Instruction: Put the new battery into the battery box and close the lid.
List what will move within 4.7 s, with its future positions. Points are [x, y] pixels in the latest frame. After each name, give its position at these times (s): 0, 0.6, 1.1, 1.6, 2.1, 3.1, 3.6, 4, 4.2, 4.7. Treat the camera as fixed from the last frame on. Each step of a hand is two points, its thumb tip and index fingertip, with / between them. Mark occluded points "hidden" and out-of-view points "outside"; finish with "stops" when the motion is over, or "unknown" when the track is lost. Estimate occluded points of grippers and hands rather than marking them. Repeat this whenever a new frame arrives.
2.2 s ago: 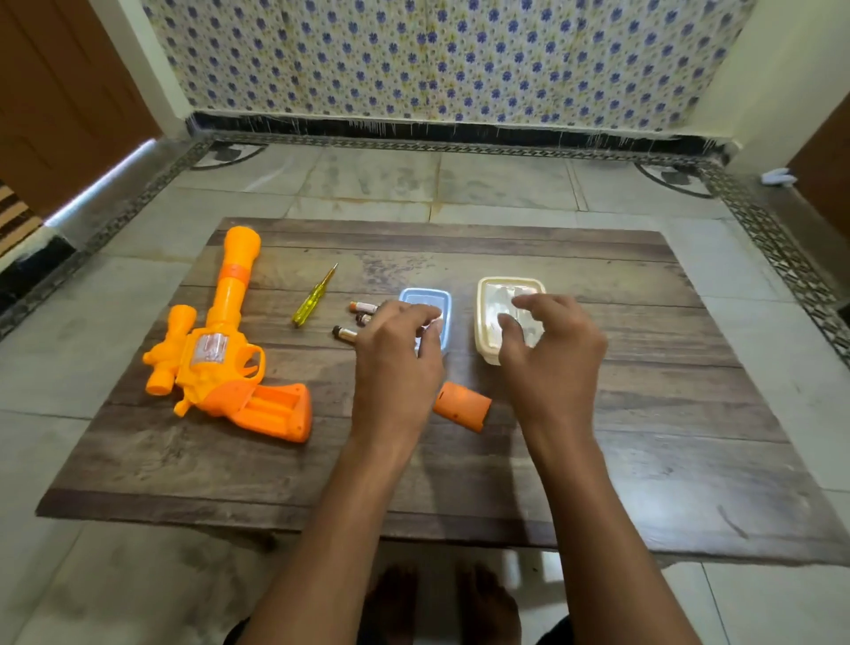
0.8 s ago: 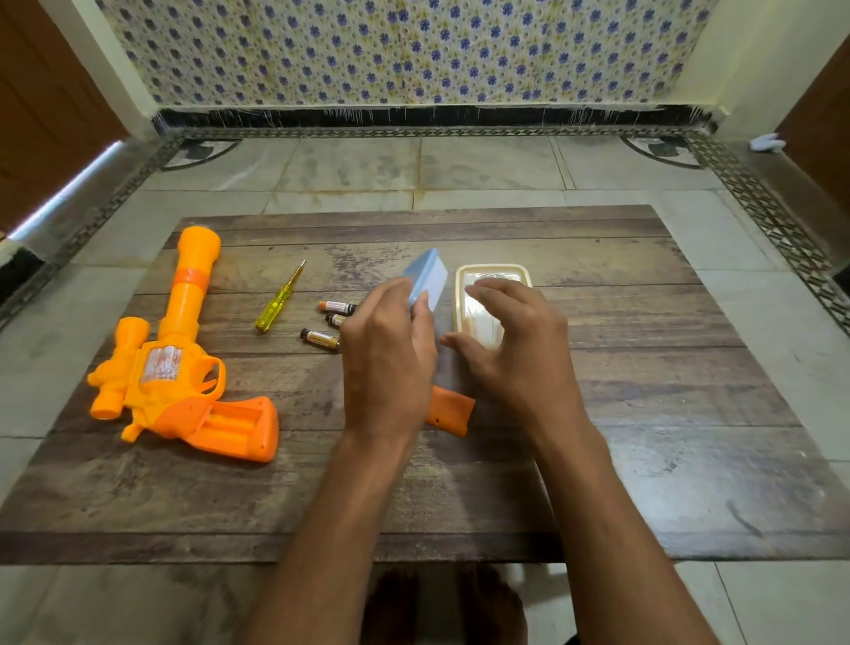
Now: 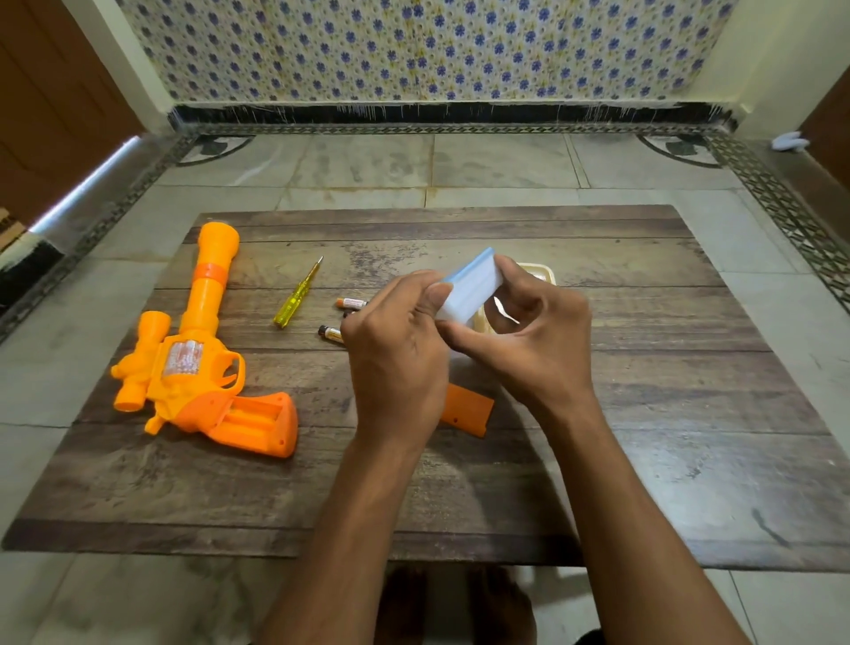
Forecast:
blue translucent lid: [464, 270] [479, 271] [424, 255] [411, 260] stops
small white plastic box: [471, 289] [480, 294] [467, 308] [462, 285] [479, 284] [424, 327] [423, 326] [423, 323] [434, 323] [434, 323]
bunch of three AA batteries: [341, 319] [341, 319] [341, 319] [341, 319] [341, 319] [341, 319] [359, 320] [372, 320] [376, 320] [373, 306]
left hand: [427, 285]/[429, 281] [432, 290]/[449, 278] [366, 263]/[387, 261] [393, 270]/[395, 256] [408, 294]/[405, 264] [405, 327]/[398, 350] [381, 308]/[381, 319] [371, 330]/[382, 294] [380, 321]/[386, 300] [379, 306]/[361, 291]
right hand: [440, 317]/[481, 271] [480, 312]/[496, 274] [474, 350]/[510, 248] [447, 324]/[490, 269] [463, 326]/[506, 267] [429, 368]/[445, 308] [436, 361]/[446, 343] [449, 360]/[439, 355] [448, 358]/[434, 349] [450, 363]/[438, 355]

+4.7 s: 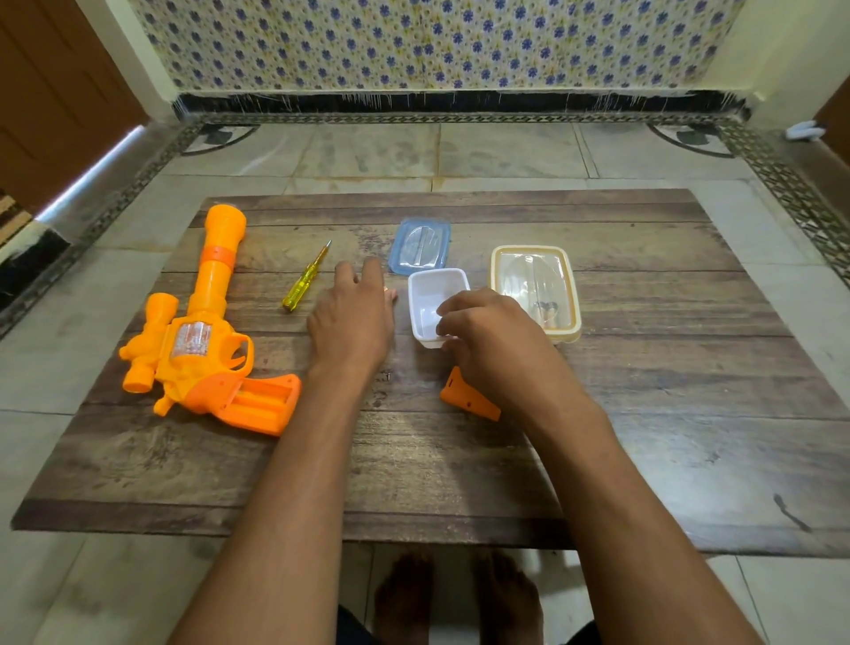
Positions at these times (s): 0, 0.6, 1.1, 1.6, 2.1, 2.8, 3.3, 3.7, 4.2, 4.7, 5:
blue translucent lid: [420, 246] [420, 246] [420, 246] [420, 246] [420, 246] [420, 246] [420, 246] [420, 246] [427, 243] [416, 218] [456, 248]
bunch of three AA batteries: [385, 287] [384, 263] [419, 276] [455, 289] [454, 283] [454, 289] [458, 294] [443, 291] stops
left hand: [389, 289]/[371, 274] [397, 241]/[388, 270] [454, 299]/[456, 272] [446, 295]/[453, 266] [454, 279]/[452, 267] [451, 300]/[458, 293] [446, 287]/[448, 276] [398, 267]/[413, 259] [392, 279]/[400, 275] [389, 234]/[397, 240] [417, 273]/[431, 271]
right hand: [462, 346]/[450, 338] [469, 344]/[454, 331] [478, 338]/[465, 337] [473, 335]/[460, 335] [471, 336]/[456, 333] [468, 337]/[458, 336] [470, 333]/[462, 335] [467, 339]/[459, 332] [463, 342]/[453, 335] [481, 270]/[479, 251] [496, 248]/[515, 231]

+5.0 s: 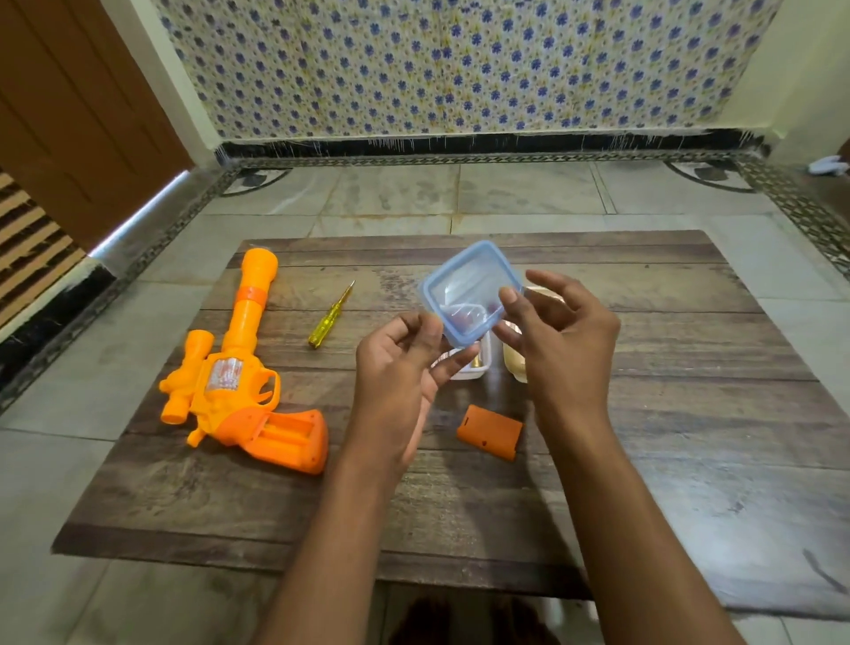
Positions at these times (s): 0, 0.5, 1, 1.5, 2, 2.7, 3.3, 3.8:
blue translucent lid: [471, 293] [457, 302] [448, 328] [442, 335] [444, 336] [444, 337] [442, 337] [448, 323]
left hand: [434, 317]/[448, 315] [428, 317]/[422, 299] [425, 333]/[425, 342] [421, 339]/[415, 326] [425, 345]/[419, 309] [431, 337]/[426, 303] [434, 351]/[424, 300] [440, 339]/[423, 298]
right hand: [509, 294]/[528, 277] [479, 317]/[503, 282] [462, 349]/[465, 349] [457, 348]/[459, 339] [460, 352]/[456, 332] [468, 349]/[456, 339] [466, 352]/[460, 322] [475, 346]/[465, 343]

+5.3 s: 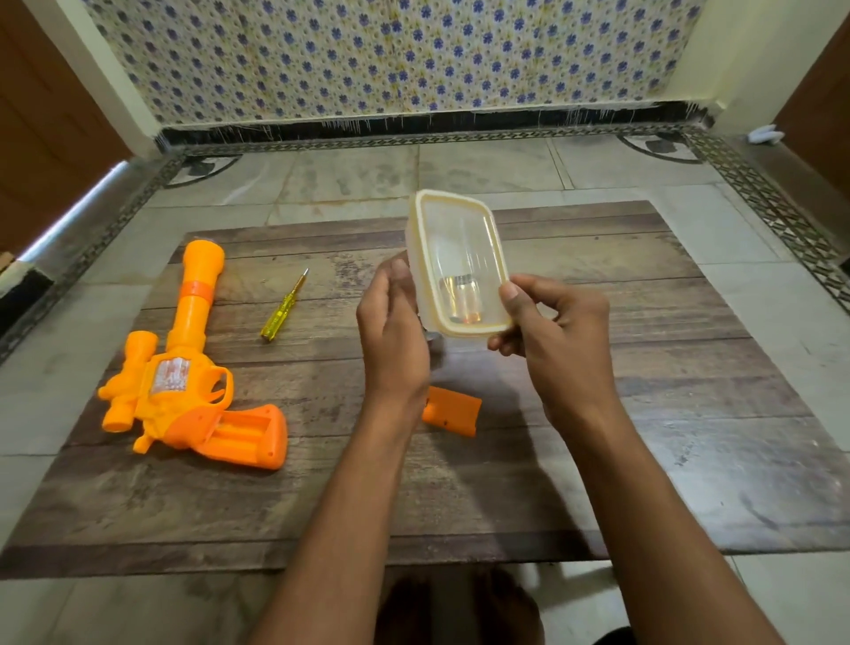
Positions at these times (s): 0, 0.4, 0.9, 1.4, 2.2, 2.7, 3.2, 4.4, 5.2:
cream translucent lid: [464, 262] [425, 293] [427, 296] [400, 285] [391, 270] [455, 255] [517, 257] [490, 303] [480, 296]
large white plastic box: [450, 273] [420, 303] [422, 304] [399, 299] [402, 306] [435, 313] [432, 315] [402, 305] [453, 303]
orange and white AA battery: [450, 299] [424, 328] [424, 329] [417, 326] [407, 323] [428, 344] [417, 346] [394, 334] hidden
black and white AA battery: [462, 299] [436, 325] [436, 326] hidden hidden [434, 342] [428, 347] [407, 333] hidden
black and white AA battery: [473, 298] [447, 321] [448, 322] hidden hidden [440, 342] [437, 347] [421, 332] hidden
left hand: [399, 263]/[427, 263] [356, 264]/[422, 256] [351, 270]/[403, 252] [326, 264]/[368, 256] [341, 258]/[387, 266] [372, 255]/[399, 264] [376, 263]/[414, 272] [350, 267]/[402, 265] [445, 241]/[452, 240]
right hand: [508, 284]/[492, 279] [473, 299]/[466, 306] [460, 292]/[487, 319] [425, 334]/[431, 291] [434, 297]/[428, 297] [528, 249]/[527, 248] [584, 256]/[579, 247] [502, 300]/[526, 318] [484, 293]/[445, 302]

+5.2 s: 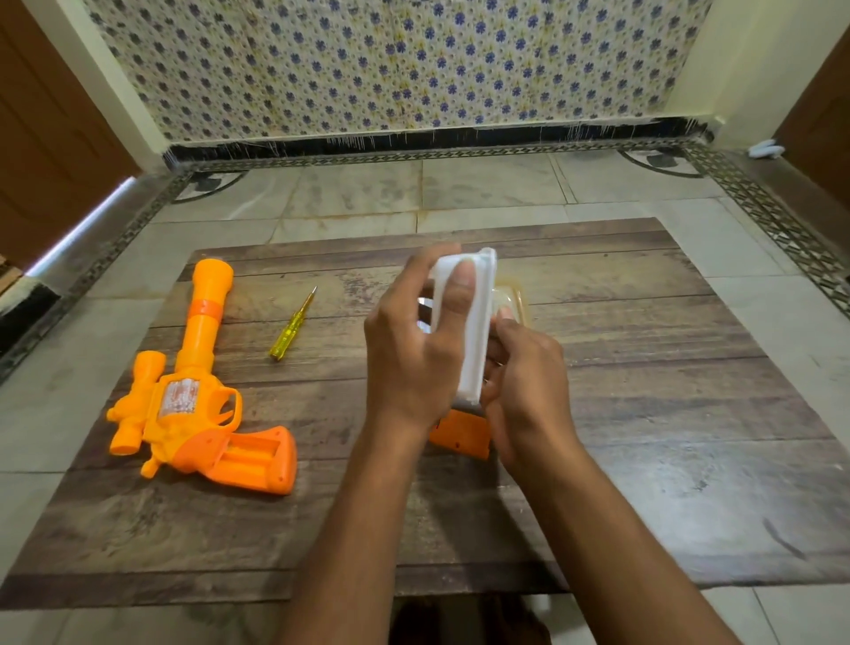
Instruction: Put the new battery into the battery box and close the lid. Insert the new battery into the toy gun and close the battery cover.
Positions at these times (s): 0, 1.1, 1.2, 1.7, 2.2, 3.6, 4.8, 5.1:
large white plastic box: [465, 323] [546, 334] [563, 352] [563, 373] [607, 367] stops
black and white AA battery: hidden [695, 330] [707, 328] [601, 330] [490, 331] hidden hidden hidden
black and white AA battery: hidden [700, 344] [712, 344] [612, 343] [506, 342] hidden hidden hidden
orange toy gun: [187, 403] [187, 403] [187, 403] [187, 403] [187, 403] [200, 384] [211, 378] [210, 378]
left hand: [461, 264]/[467, 262] [600, 361]/[526, 279] [613, 389]/[544, 304] [593, 413]/[547, 331] [332, 362]/[306, 337] [230, 391]/[179, 412] [243, 387]/[187, 409] [244, 388]/[189, 411]
right hand: [497, 314]/[458, 324] [672, 318]/[670, 306] [689, 316]/[685, 302] [658, 296]/[636, 300] [493, 298]/[469, 299] [344, 371]/[332, 370] [297, 406]/[266, 386] [290, 421]/[298, 420]

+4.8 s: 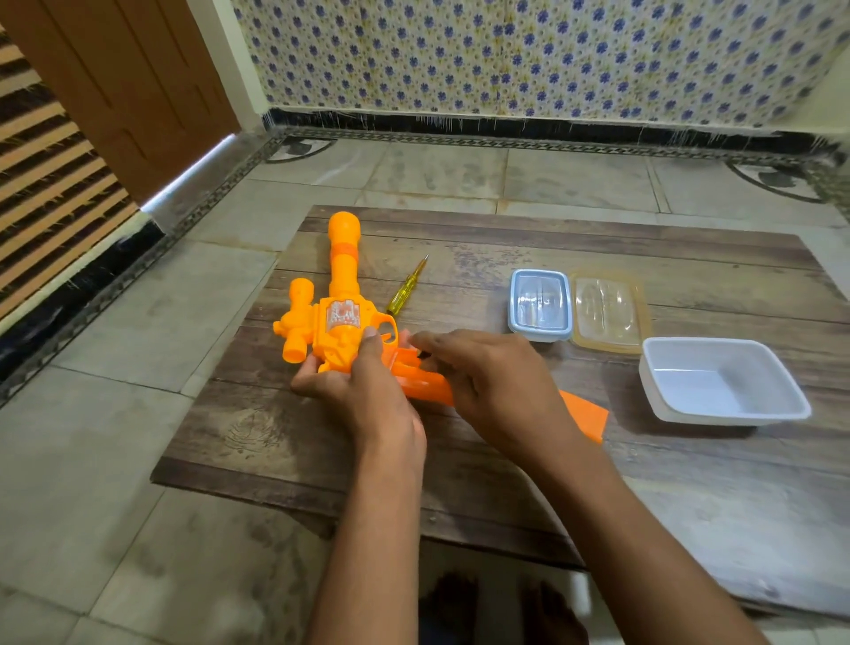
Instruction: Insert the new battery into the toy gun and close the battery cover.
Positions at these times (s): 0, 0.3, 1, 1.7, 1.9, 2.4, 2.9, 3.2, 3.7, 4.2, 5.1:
orange and white AA battery: hidden hidden [411, 366] [401, 366] [392, 356] [395, 359] [399, 360] [406, 361] hidden hidden hidden
black and white AA battery: hidden hidden hidden hidden hidden [488, 338] [448, 341] [442, 359] [423, 360] stops
left hand: [373, 333]/[324, 344] [374, 335]/[326, 346] [371, 335]/[330, 343] [369, 332]/[331, 340] [361, 325]/[336, 333] [369, 327]/[336, 335] [372, 330]/[339, 338] [380, 323]/[340, 340] [383, 319]/[345, 336] [384, 323]/[345, 336] [381, 328]/[345, 338]
right hand: [444, 356]/[409, 334] [426, 370]/[429, 371] [481, 306]/[458, 317] [478, 323]/[477, 327] [474, 324]/[462, 329] [497, 333]/[502, 332] [448, 319]/[457, 340] [429, 326]/[453, 319] [417, 346]/[455, 338] [448, 347]/[443, 347] [450, 356]/[457, 366]

